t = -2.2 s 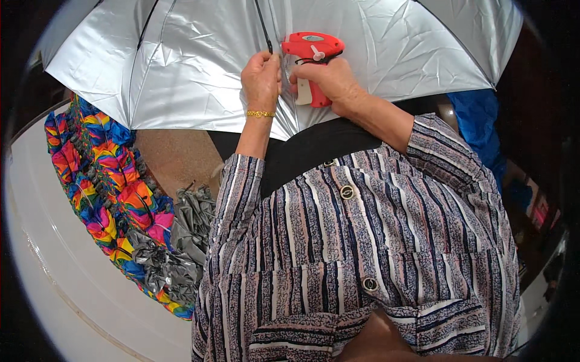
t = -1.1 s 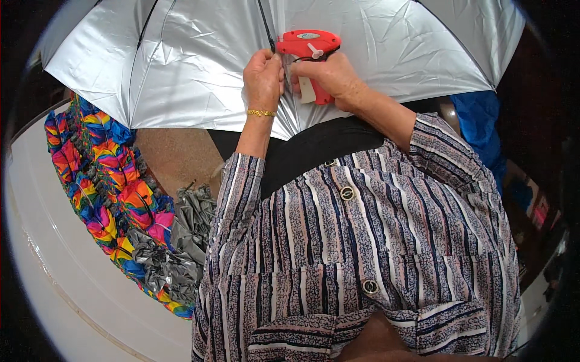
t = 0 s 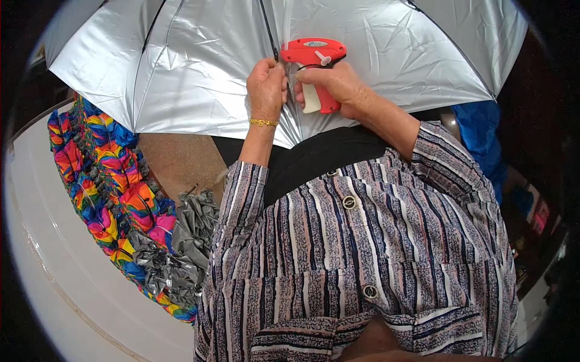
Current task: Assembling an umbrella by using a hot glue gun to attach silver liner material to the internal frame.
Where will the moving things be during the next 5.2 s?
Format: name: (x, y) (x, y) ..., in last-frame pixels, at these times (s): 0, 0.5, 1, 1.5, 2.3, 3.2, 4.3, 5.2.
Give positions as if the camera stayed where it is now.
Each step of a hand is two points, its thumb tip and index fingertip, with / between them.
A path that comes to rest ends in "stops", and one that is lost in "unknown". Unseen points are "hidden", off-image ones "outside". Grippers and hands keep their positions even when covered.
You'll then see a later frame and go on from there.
red tagging gun: (315, 55) (314, 55) (313, 54) (313, 54) (313, 56) (311, 56) (328, 36) outside
open silver-lined umbrella: (279, 45) (282, 46) (276, 45) (274, 46) (273, 47) (274, 49) (275, 8) (262, 7)
left hand: (281, 62)/(285, 65) (285, 64)/(289, 65) (277, 62)/(280, 64) (276, 62)/(281, 65) (274, 64)/(280, 66) (283, 65)/(286, 66) (277, 78)/(276, 85) (258, 6)/(254, 5)
right hand: (302, 79)/(300, 81) (301, 80)/(301, 83) (297, 75)/(295, 78) (300, 75)/(294, 79) (298, 77)/(293, 81) (297, 79)/(297, 82) (307, 48)/(305, 47) (272, 5)/(273, 6)

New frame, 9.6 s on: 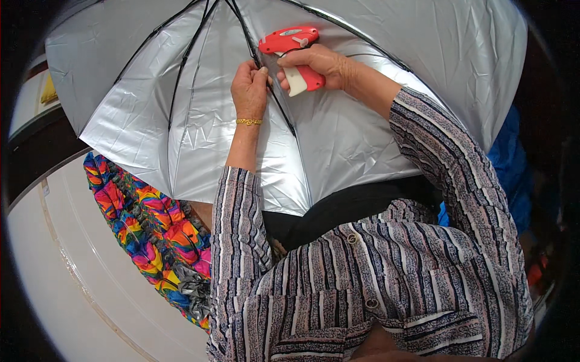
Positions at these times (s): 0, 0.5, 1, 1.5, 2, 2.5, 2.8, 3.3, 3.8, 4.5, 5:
red tagging gun: (291, 44) (292, 49) (290, 49) (289, 49) (286, 50) (286, 51) (285, 51) (288, 52) stops
open silver-lined umbrella: (271, 71) (271, 76) (270, 75) (269, 75) (270, 76) (271, 77) (271, 77) (269, 77) (269, 77) (271, 82) (275, 82)
right hand: (282, 63)/(278, 63) (282, 69)/(278, 67) (281, 68)/(275, 68) (279, 70)/(275, 72) (278, 71)/(275, 73) (276, 73)/(278, 75) (276, 74)/(279, 75) (277, 74)/(275, 72) (281, 71)/(277, 68) (280, 77)/(277, 77) (281, 77)/(281, 78)

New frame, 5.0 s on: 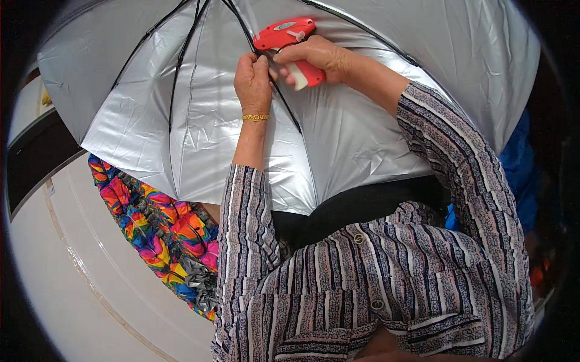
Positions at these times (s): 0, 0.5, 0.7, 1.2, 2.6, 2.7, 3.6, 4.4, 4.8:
red tagging gun: (287, 38) (289, 40) (296, 41) (351, 82) (361, 82) (349, 57) (362, 48) (319, 95) (318, 95)
open silver-lined umbrella: (274, 67) (274, 68) (273, 68) (271, 60) (295, 57) (292, 60) (273, 84) (285, 87) (283, 88)
left hand: (263, 56)/(265, 58) (264, 56)/(267, 58) (260, 57)/(262, 59) (260, 52)/(254, 43) (215, 112)/(204, 115) (216, 110)/(207, 112) (285, 98)/(287, 96) (289, 100)/(295, 100) (288, 99)/(294, 100)
right hand: (279, 61)/(278, 62) (280, 64)/(287, 64) (287, 64)/(285, 63) (349, 105)/(346, 103) (353, 101)/(349, 97) (340, 76)/(334, 72) (338, 70)/(339, 61) (306, 119)/(307, 117) (307, 119)/(307, 118)

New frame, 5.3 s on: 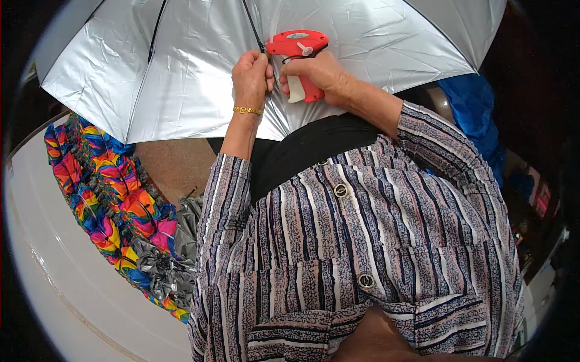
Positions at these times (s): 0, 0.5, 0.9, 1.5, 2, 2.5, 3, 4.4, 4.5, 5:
red tagging gun: (298, 48) (295, 47) (292, 42) (294, 41) (300, 22) outside outside outside stops
open silver-lined umbrella: (262, 38) (259, 38) (259, 37) (259, 37) (252, 28) outside (245, 2) (248, 7) stops
left hand: (265, 53)/(270, 55) (264, 53)/(269, 56) (264, 52)/(269, 54) (265, 50)/(270, 53) (255, 51)/(259, 51) (244, 49)/(242, 55) (244, 8)/(235, 13) (248, 11)/(241, 15) stops
right hand: (284, 71)/(283, 71) (283, 70)/(281, 71) (280, 67)/(278, 68) (282, 65)/(287, 68) (285, 44)/(284, 43) (264, 1)/(265, 3) (248, 2)/(251, 4) outside outside outside

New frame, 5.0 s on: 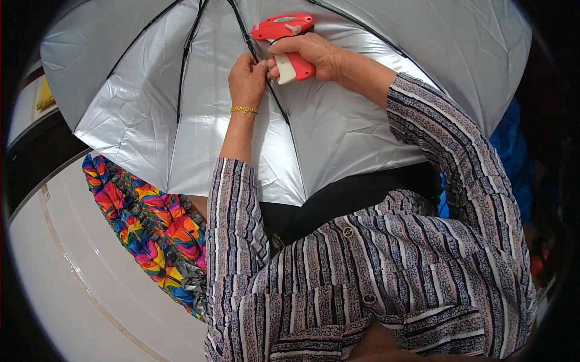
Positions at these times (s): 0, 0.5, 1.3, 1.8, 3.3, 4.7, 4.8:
open silver-lined umbrella: (264, 62) (266, 63) (270, 64) (273, 66) (273, 63) (277, 63) (278, 63)
left hand: (266, 61)/(261, 63) (266, 62)/(262, 64) (267, 62)/(264, 64) (272, 62)/(267, 66) (273, 62)/(271, 68) (277, 61)/(277, 62) (277, 61)/(277, 62)
right hand: (272, 50)/(270, 50) (274, 52)/(272, 50) (279, 49)/(274, 47) stops

